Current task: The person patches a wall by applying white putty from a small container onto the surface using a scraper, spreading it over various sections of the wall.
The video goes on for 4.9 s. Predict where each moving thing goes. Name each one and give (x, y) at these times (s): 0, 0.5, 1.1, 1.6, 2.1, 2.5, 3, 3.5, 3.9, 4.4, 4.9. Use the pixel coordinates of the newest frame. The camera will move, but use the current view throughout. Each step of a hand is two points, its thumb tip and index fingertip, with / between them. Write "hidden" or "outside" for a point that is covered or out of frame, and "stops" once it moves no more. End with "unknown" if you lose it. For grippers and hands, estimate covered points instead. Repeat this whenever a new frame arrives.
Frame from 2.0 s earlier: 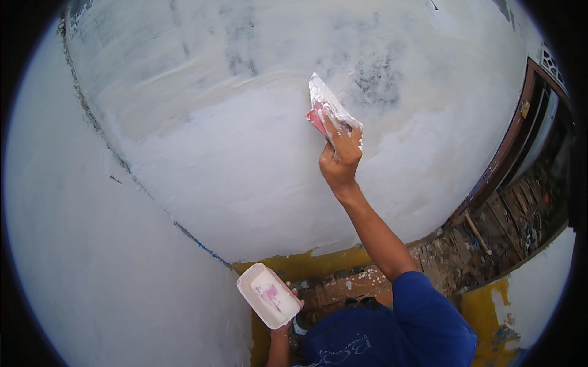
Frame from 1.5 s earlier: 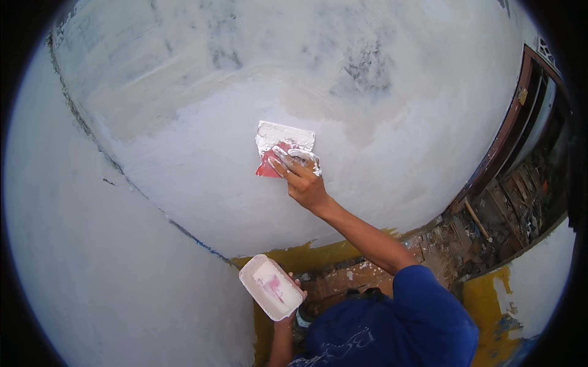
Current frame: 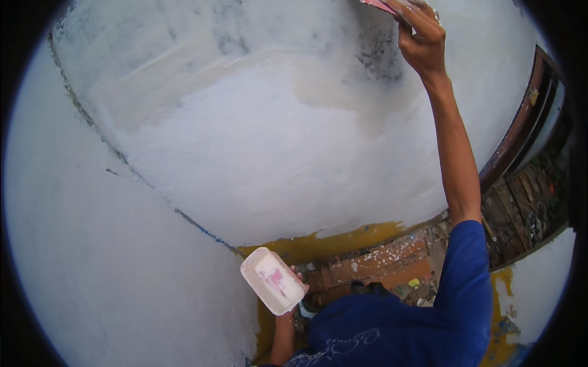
red scraper coated in white putty: (390, 5) (351, 126) (343, 98) (342, 115) (366, 135) (304, 112) (262, 118) (227, 114) (249, 127) (245, 118) (268, 127)
left hand: (263, 282)/(278, 267) (265, 279)/(281, 264) (267, 278)/(283, 263) (261, 283)/(277, 268) (265, 281)/(280, 266) (265, 278)/(281, 264) (268, 280)/(283, 266) (263, 284)/(276, 269) (260, 287)/(274, 272) (260, 289)/(274, 274) (258, 293)/(270, 277)
right hand: (400, 23)/(386, 11) (374, 133)/(354, 131) (364, 130)/(344, 114) (338, 149)/(330, 129) (363, 157)/(362, 135) (308, 139)/(315, 110) (273, 145)/(254, 118) (244, 139)/(229, 102) (265, 147)/(241, 122) (264, 140)/(234, 116) (292, 139)/(262, 122)

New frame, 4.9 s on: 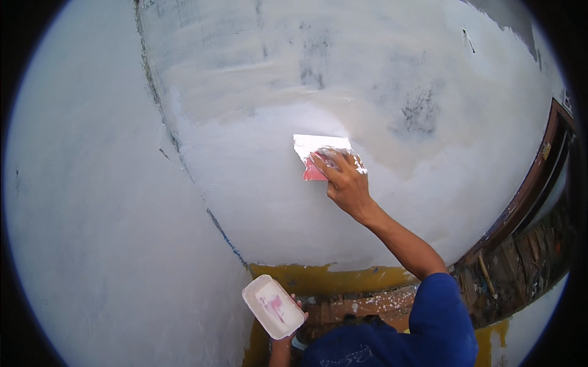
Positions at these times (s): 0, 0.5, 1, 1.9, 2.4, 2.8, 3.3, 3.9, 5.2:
red scraper coated in white putty: (322, 154) (373, 106) (326, 115) (491, 89) (444, 4) (365, 54) (481, 135) (479, 110) (443, 191)
small rectangular putty container: (274, 306) (277, 304) (277, 307) (287, 296) (297, 290) (298, 291) (294, 294) (297, 291) (313, 282)
left hand: (265, 308)/(280, 295) (268, 304)/(285, 293) (268, 306)/(283, 295) (277, 293)/(296, 283) (291, 286)/(310, 278) (293, 288)/(311, 280) (293, 298)/(306, 289) (289, 291)/(305, 283) (304, 280)/(323, 272)
right hand: (338, 169)/(318, 149) (369, 131)/(365, 101) (326, 146)/(311, 117) (482, 94)/(486, 86) (445, 18)/(446, 5) (375, 74)/(364, 53) (481, 141)/(482, 139) (482, 129)/(480, 113) (442, 203)/(447, 187)

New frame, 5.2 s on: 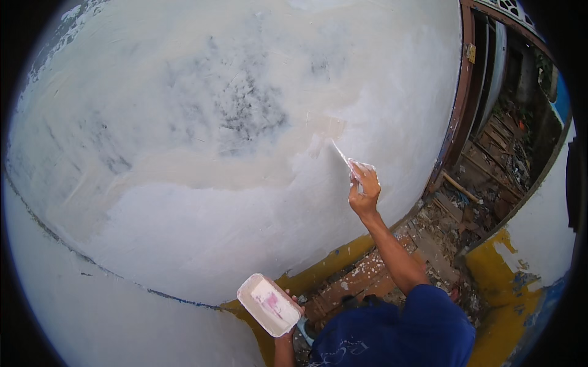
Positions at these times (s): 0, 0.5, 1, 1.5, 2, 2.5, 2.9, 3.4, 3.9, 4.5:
red scraper coated in white putty: (350, 164) (305, 182) (337, 164) (318, 168) (316, 162) (324, 159) (366, 109) (329, 91) (373, 86) (325, 114)
right hand: (356, 177)/(351, 160) (320, 191)/(308, 175) (349, 175)/(342, 156) (332, 179)/(318, 165) (332, 174)/(317, 159) (336, 177)/(323, 159) (364, 126)/(364, 108) (336, 122)/(327, 96) (372, 105)/(369, 87) (338, 139)/(321, 113)

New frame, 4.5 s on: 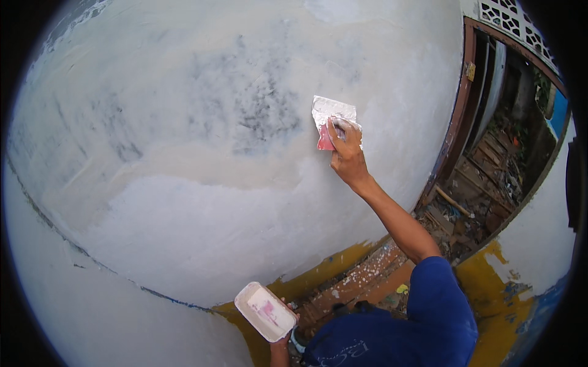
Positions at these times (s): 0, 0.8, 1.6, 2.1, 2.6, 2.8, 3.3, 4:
red scraper coated in white putty: (334, 120) (364, 108) (362, 88) (378, 56) (380, 78) (354, 141) (370, 116) (397, 87)
small rectangular putty container: (266, 312) (264, 314) (264, 312) (265, 310) (275, 299) (280, 296) (282, 295) (285, 290)
left hand: (259, 313)/(271, 300) (258, 316)/(269, 303) (258, 313)/(270, 300) (257, 312)/(271, 297) (268, 300)/(284, 289) (273, 297)/(289, 285) (275, 296)/(290, 284) (277, 291)/(294, 279)
right hand: (343, 146)/(330, 120) (373, 127)/(363, 109) (369, 116)/(361, 95) (393, 79)/(381, 59) (380, 108)/(375, 85) (363, 155)/(356, 135) (382, 132)/(371, 113) (396, 108)/(395, 88)

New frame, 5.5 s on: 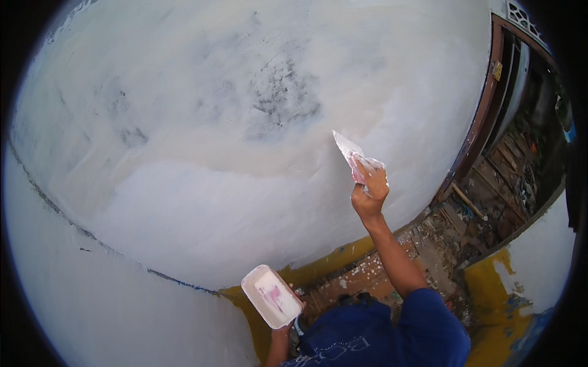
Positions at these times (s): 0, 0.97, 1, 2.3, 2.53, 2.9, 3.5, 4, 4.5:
red scraper coated in white putty: (354, 159) (272, 196) (286, 193) (302, 200) (297, 180) (350, 175) (279, 190) (338, 183) (240, 207)
small rectangular putty container: (272, 296) (261, 310) (260, 311) (260, 315) (261, 315) (258, 317) (258, 317) (257, 319) (254, 322)
left hand: (264, 297)/(278, 284) (254, 311)/(266, 299) (253, 312)/(265, 299) (252, 316)/(264, 302) (254, 317)/(265, 303) (250, 319)/(262, 305) (251, 318)/(262, 304) (249, 320)/(261, 306) (247, 324)/(257, 310)
right hand: (360, 182)/(353, 158) (279, 207)/(278, 192) (290, 204)/(291, 189) (307, 218)/(298, 200) (300, 204)/(287, 183) (345, 191)/(348, 175) (282, 210)/(270, 191) (329, 196)/(333, 180) (256, 221)/(239, 202)

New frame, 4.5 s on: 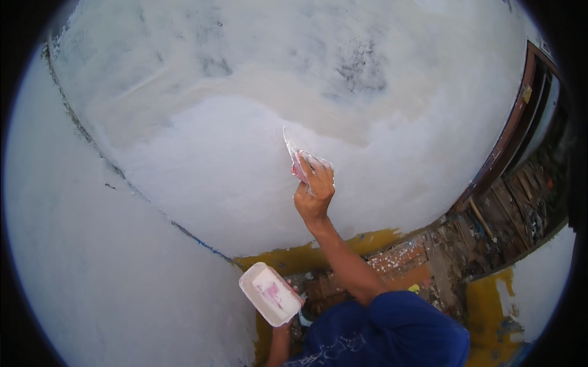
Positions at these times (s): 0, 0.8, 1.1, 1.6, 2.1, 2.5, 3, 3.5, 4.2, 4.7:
red scraper coated in white putty: (298, 161) (361, 153) (288, 157) (331, 168) (316, 154) (330, 157) (339, 151) (321, 155) (267, 262) (260, 299)
small rectangular putty container: (270, 295) (272, 294) (273, 292) (271, 294) (274, 291) (274, 294) (273, 291) (274, 292) (260, 286) (261, 296)
left hand: (262, 296)/(276, 281) (263, 296)/(277, 283) (264, 293)/(279, 280) (263, 296)/(277, 282) (265, 293)/(280, 278) (265, 295)/(280, 281) (265, 294)/(280, 279) (266, 294)/(279, 280) (240, 304)/(247, 281) (253, 320)/(249, 298)
right hand: (308, 178)/(300, 153) (358, 165)/(364, 148) (296, 177)/(291, 154) (338, 187)/(330, 169) (323, 176)/(318, 155) (332, 182)/(323, 162) (340, 170)/(341, 147) (322, 183)/(309, 163) (273, 261)/(266, 248) (271, 298)/(257, 290)

